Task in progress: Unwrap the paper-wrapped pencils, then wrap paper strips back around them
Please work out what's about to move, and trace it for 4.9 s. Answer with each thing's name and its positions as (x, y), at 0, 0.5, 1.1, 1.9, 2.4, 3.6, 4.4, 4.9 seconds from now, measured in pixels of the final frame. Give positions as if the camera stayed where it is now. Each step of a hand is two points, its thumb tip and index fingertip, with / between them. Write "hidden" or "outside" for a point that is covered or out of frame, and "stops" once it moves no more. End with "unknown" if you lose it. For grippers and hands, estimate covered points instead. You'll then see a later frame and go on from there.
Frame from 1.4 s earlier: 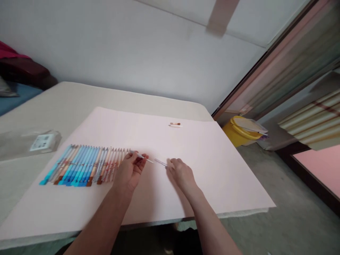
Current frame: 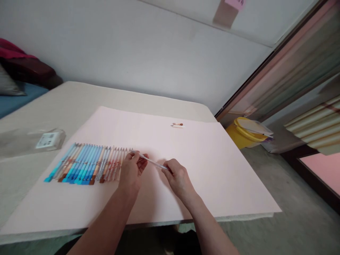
left hand: (140, 153)/(140, 153) (146, 153)/(145, 154) (145, 151)/(145, 151) (145, 152)/(142, 150) (145, 153)/(142, 149) (146, 154)/(141, 152) (148, 155)/(143, 152) (145, 154)/(141, 151)

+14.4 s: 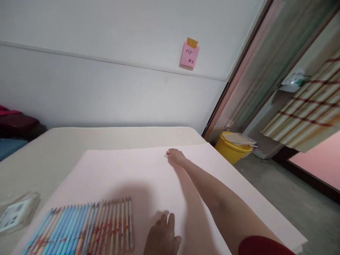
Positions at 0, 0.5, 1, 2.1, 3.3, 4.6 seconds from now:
tan pen barrel with brown end: hidden hidden (166, 189) (167, 212) stops
thin white pen refill: (167, 157) (168, 159) (164, 195) (163, 228) (157, 227) (164, 225)
clear pen front section: hidden hidden hidden hidden (156, 239) (141, 211)
left hand: (175, 238)/(174, 217) (171, 246)/(173, 226) (168, 249)/(169, 236) outside/(165, 240) (164, 240)/(164, 234) (140, 208)/(138, 208)
right hand: (171, 156)/(169, 154) (171, 159)/(171, 160) (169, 195)/(167, 193) (175, 231)/(173, 226) (166, 239)/(164, 233) (179, 230)/(175, 233)

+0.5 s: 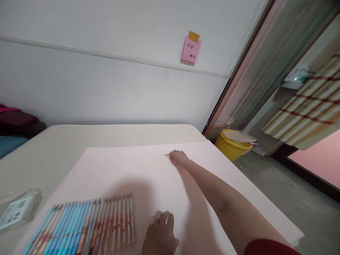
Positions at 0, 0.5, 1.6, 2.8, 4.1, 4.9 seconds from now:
tan pen barrel with brown end: hidden (166, 185) (167, 208) stops
thin white pen refill: (168, 157) (165, 191) (163, 222) (158, 221) (164, 216) (163, 218)
clear pen front section: hidden hidden hidden (158, 235) (142, 207) (146, 212)
left hand: (172, 241)/(173, 221) (169, 244)/(170, 231) outside/(166, 235) (165, 235)/(165, 229) (141, 205)/(139, 205) (148, 207)/(146, 211)
right hand: (171, 157)/(171, 157) (169, 191)/(168, 190) (176, 227)/(173, 222) (167, 234)/(165, 228) (180, 226)/(176, 229) (174, 226)/(173, 232)

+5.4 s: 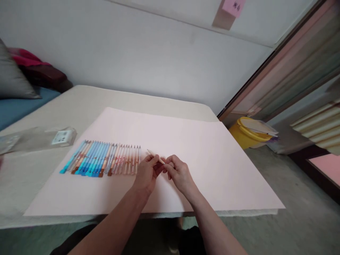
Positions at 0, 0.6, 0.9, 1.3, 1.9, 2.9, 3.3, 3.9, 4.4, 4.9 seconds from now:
tan pen barrel with brown end: (168, 160) (168, 160) (168, 160) (166, 162) (164, 160) (164, 161) (164, 161) (163, 159) stops
thin white pen refill: (160, 161) (160, 161) (154, 156) (150, 153) (153, 154) (155, 155) hidden hidden hidden hidden
clear pen front section: (151, 154) (150, 154) (144, 151) (139, 149) (143, 149) (147, 150) stops
left hand: (160, 156)/(159, 158) (158, 156)/(157, 158) (150, 151)/(149, 152) (144, 149)/(144, 149) (147, 149)/(146, 151) (155, 150)/(154, 154) (154, 149)/(154, 152) (156, 149)/(156, 151) (156, 150)/(154, 150) (154, 150)/(152, 146)
right hand: (166, 164)/(165, 165) (163, 165)/(165, 166) (178, 154)/(178, 160) (172, 162)/(169, 163) (171, 163)/(167, 163) (170, 163)/(166, 166) (167, 163)/(165, 164) (165, 164)/(165, 165) (164, 164)/(164, 171) (165, 164)/(165, 173)

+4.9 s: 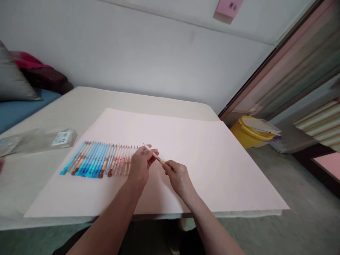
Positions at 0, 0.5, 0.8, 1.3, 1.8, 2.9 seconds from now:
left hand: (154, 150)/(152, 146) (153, 149)/(151, 145) (154, 149)/(151, 147) (155, 149)/(154, 153) (152, 148)/(151, 149) (158, 152)/(158, 156)
right hand: (165, 164)/(165, 173) (165, 164)/(165, 174) (164, 164)/(163, 173) (170, 158)/(164, 168) (167, 163)/(167, 162) (165, 165)/(165, 163)

